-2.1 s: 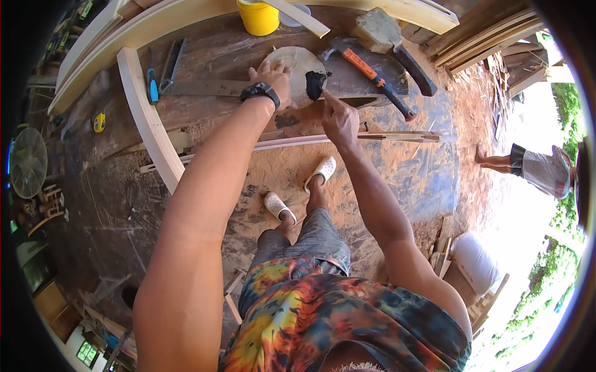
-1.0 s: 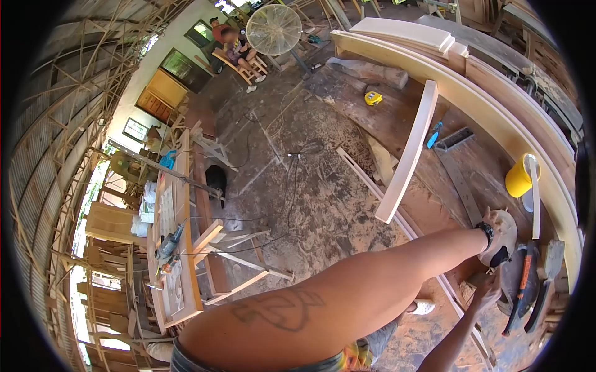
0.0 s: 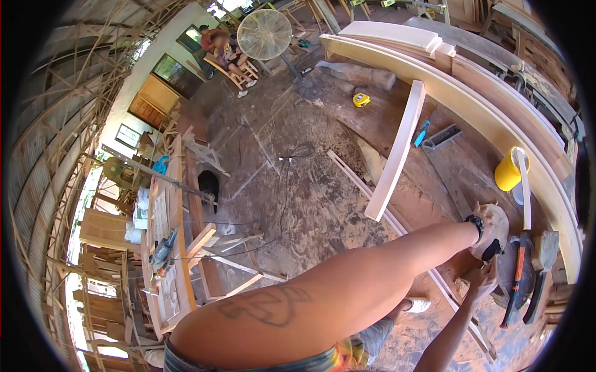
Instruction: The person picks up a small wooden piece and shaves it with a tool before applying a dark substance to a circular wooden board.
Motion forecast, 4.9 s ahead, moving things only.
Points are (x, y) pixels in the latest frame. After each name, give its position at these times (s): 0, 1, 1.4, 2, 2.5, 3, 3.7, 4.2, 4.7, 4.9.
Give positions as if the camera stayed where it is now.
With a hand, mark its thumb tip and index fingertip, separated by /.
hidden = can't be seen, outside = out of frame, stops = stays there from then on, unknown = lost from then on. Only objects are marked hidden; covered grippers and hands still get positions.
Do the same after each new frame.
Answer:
right hand: (492, 264)/(496, 255) (489, 266)/(492, 260) (486, 268)/(490, 261) (490, 264)/(494, 258) (481, 268)/(485, 262) (492, 264)/(495, 257) (482, 268)/(487, 260) (488, 266)/(490, 261) (481, 266)/(487, 259) (487, 263)/(491, 256)

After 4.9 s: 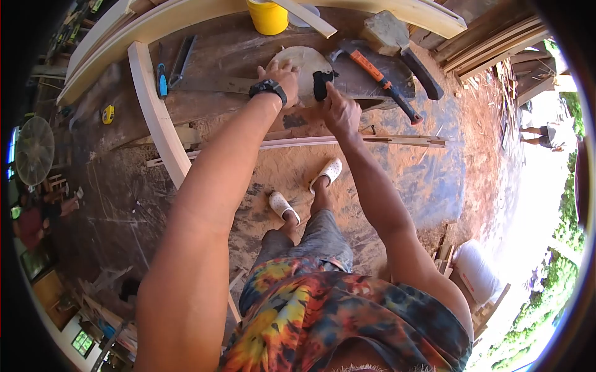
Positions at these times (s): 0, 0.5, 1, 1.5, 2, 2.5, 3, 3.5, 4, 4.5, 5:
small wooden mixing stick: (328, 82) (323, 90) (331, 94) (327, 93) (327, 90) (327, 89) (328, 88) (327, 85) (325, 94) (327, 93) (329, 86)
right hand: (328, 99)/(326, 89) (326, 103)/(325, 93) (331, 105)/(329, 92) (331, 101)/(326, 87) (329, 100)/(327, 87) (329, 111)/(329, 92) (331, 99)/(329, 91) (336, 102)/(330, 89) (332, 109)/(326, 94) (332, 111)/(326, 96) (333, 99)/(329, 89)

